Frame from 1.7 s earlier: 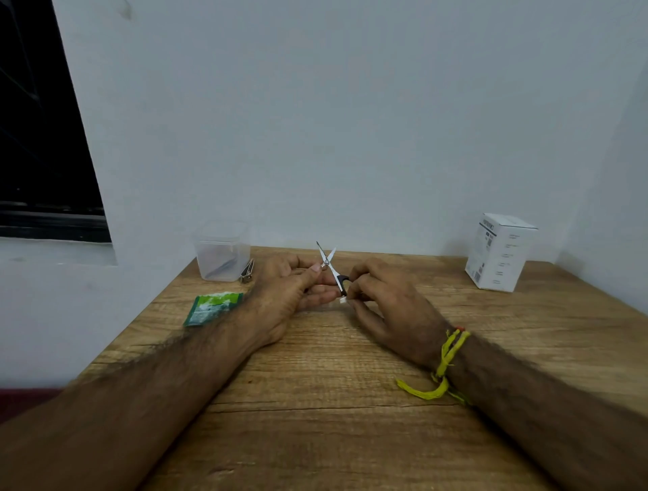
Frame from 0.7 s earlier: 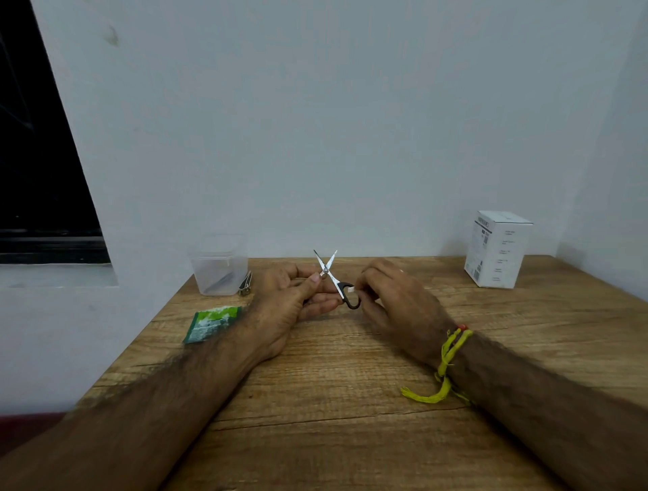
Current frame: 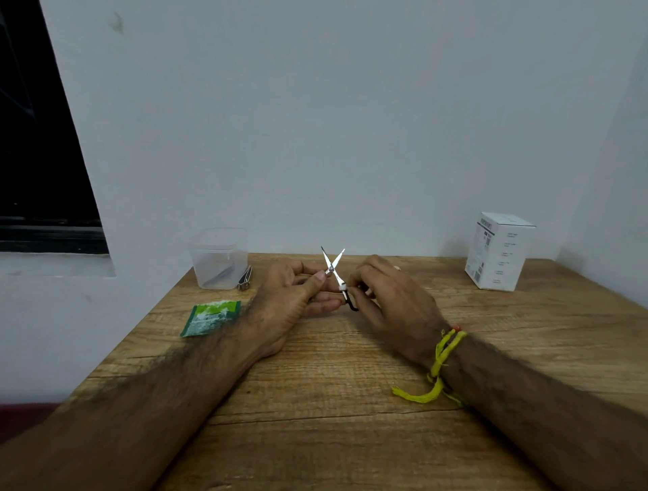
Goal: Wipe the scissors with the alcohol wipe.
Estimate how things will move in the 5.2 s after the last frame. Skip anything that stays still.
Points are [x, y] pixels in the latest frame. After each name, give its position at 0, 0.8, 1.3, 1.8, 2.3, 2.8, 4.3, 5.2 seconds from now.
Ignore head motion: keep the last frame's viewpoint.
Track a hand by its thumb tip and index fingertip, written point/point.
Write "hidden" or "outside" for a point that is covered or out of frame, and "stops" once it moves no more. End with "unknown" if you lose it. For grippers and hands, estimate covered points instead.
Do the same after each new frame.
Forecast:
small black-handled scissors: [333, 271] [337, 268] [339, 270] [338, 272] [344, 277] [336, 271] [344, 286] [342, 275]
small white alcohol wipe: [343, 288] [355, 284] [355, 283] [354, 300] [352, 301] [351, 301] hidden [365, 283]
left hand: [325, 274]/[329, 276] [331, 270]/[336, 271] [328, 272]/[333, 272] [327, 274]/[330, 274] [333, 279]/[336, 278] [328, 272]/[331, 272] [335, 285]/[336, 284] [341, 283]/[350, 283]
right hand: [353, 288]/[355, 292] [357, 282]/[355, 295] [355, 282]/[355, 297] [355, 303]/[356, 307] [357, 312]/[356, 315] [351, 301]/[355, 307] [369, 302]/[346, 303] [366, 292]/[359, 292]

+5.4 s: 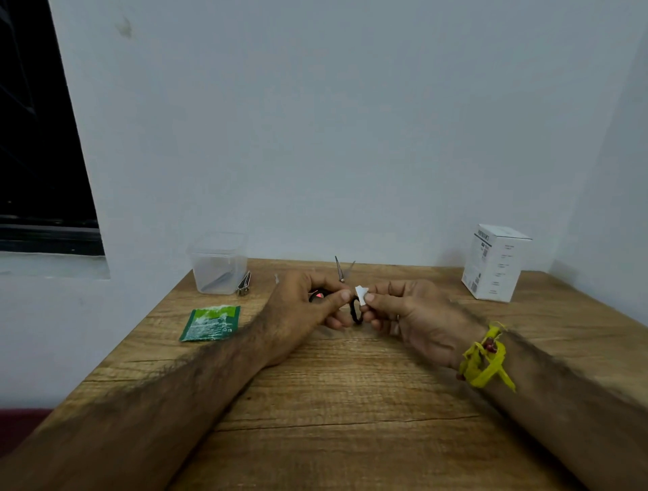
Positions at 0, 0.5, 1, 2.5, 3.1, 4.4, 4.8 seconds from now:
small black-handled scissors: [342, 283] [340, 283] [336, 280] [334, 277] [330, 275] [334, 276] [347, 286]
small white alcohol wipe: [361, 295] [355, 299] [350, 293] [350, 291] [341, 298] [344, 307] [349, 333]
left hand: [347, 297]/[350, 293] [347, 296]/[349, 293] [344, 292]/[345, 290] [333, 283]/[338, 283] [330, 280]/[327, 282] [333, 280]/[329, 279] [341, 291]/[341, 286]
right hand: [363, 302]/[358, 300] [360, 302]/[357, 299] [353, 300]/[355, 294] [352, 294]/[353, 294] [346, 304]/[340, 301] [343, 305]/[344, 319] [352, 329]/[349, 335]

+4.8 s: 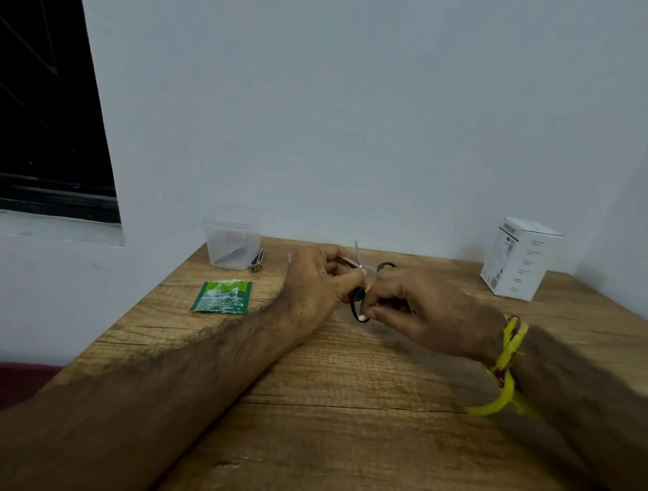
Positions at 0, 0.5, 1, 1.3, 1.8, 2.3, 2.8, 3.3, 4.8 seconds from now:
small black-handled scissors: [363, 270] [357, 274] [358, 285] [359, 285] [359, 287] [352, 268] [355, 267] [362, 272] [380, 296]
small white alcohol wipe: [362, 317] [350, 305] [348, 312] [347, 317] [346, 324] [354, 303] [376, 264] [362, 282] [364, 260]
left hand: [357, 275]/[357, 269] [354, 280]/[356, 276] [361, 289]/[359, 289] [357, 292]/[358, 292] [357, 288]/[354, 286] [348, 271]/[343, 269] [358, 272]/[345, 267] [360, 275]/[356, 276] [380, 284]/[379, 280]
right hand: [366, 313]/[362, 319] [364, 311]/[362, 306] [373, 322]/[357, 319] [369, 328]/[357, 324] [356, 319]/[351, 322] [356, 304]/[355, 317] [379, 270]/[376, 274] [372, 290]/[367, 295] [373, 267]/[372, 266]

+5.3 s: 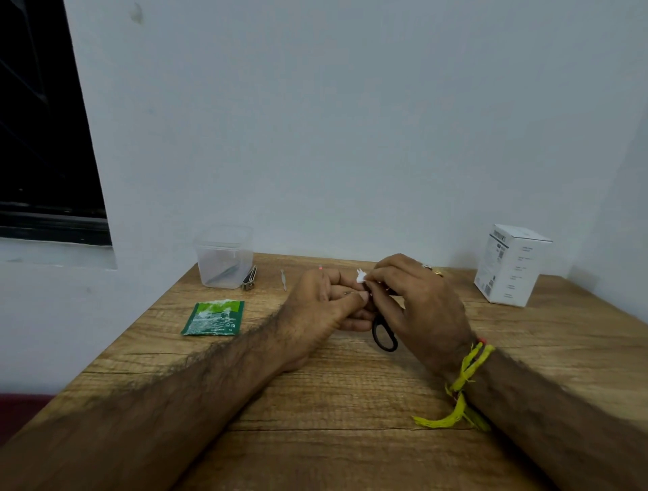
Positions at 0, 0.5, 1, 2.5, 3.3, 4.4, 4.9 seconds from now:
small black-handled scissors: [373, 307] [372, 304] [370, 299] [362, 288] [357, 287] stops
small white alcohol wipe: [361, 276] [362, 278] [365, 287] [361, 300] [356, 306] [360, 326] [354, 315]
left hand: [364, 296]/[362, 294] [365, 296]/[365, 294] [356, 287]/[363, 289] [345, 278]/[358, 281] [339, 274]/[353, 279] [332, 276]/[341, 279] [338, 280]/[346, 283]
right hand: [368, 282]/[366, 283] [369, 285]/[365, 284] [373, 295]/[370, 293] [372, 303]/[366, 300] [367, 311]/[364, 308] [373, 330]/[367, 327] [367, 317]/[359, 313]

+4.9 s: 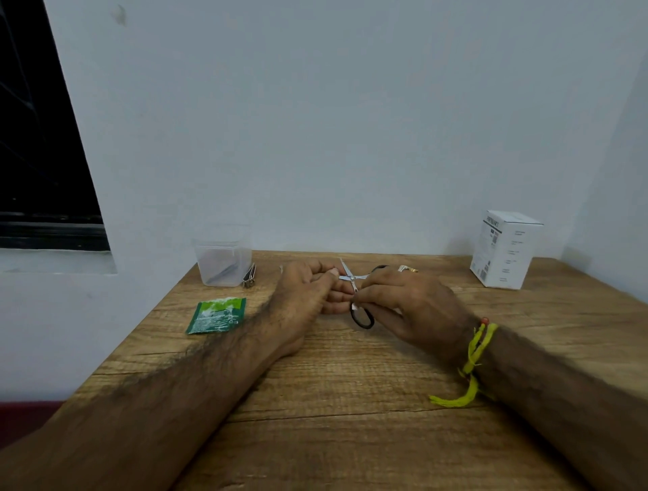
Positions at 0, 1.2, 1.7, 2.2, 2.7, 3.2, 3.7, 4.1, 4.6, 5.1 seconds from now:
small black-handled scissors: [354, 281] [355, 263] [357, 259] [333, 263] [366, 289] [365, 292] [366, 294] [362, 296] [362, 297] [382, 303]
small white alcohol wipe: [354, 306] [361, 270] [356, 269] [360, 258] [361, 264] [358, 271] [362, 272] [359, 280] [356, 277] [373, 283]
left hand: [337, 273]/[346, 275] [332, 253]/[341, 262] [340, 245]/[354, 261] [343, 259]/[349, 266] [377, 295]/[374, 287] [376, 297]/[372, 288] [377, 304]/[374, 295] [380, 303]/[374, 295] [383, 307]/[377, 295] [388, 301]/[381, 294]
right hand: [367, 308]/[359, 304] [371, 267]/[368, 264] [371, 268]/[364, 261] [377, 260]/[373, 257] [377, 267]/[373, 261] [370, 274]/[366, 271] [372, 277]/[367, 274] [375, 280]/[369, 280] [373, 279]/[367, 278] [387, 286]/[380, 281]

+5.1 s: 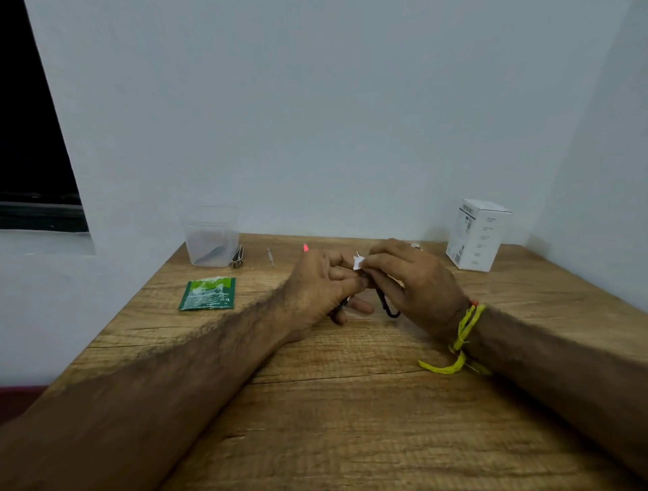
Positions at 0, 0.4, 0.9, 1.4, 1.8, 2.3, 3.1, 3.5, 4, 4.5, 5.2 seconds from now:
small white alcohol wipe: [358, 262] [355, 262] [361, 267] [370, 259] [367, 279] [366, 280] [366, 287] [370, 292] [372, 300] [382, 311] [388, 302]
left hand: [372, 279]/[366, 272] [370, 282]/[364, 268] [368, 285]/[362, 270] [367, 284]/[362, 268] [363, 281]/[360, 269] [363, 280]/[360, 269] [360, 279]/[357, 270] stops
right hand: [372, 265]/[365, 260] [369, 266]/[362, 264] [382, 268]/[370, 268] [382, 265]/[376, 262] [379, 284]/[370, 280] [379, 281]/[373, 279] [380, 290]/[373, 289] [383, 302]/[381, 300] [385, 309]/[383, 307] [393, 317]/[389, 315] [398, 301]/[393, 300]

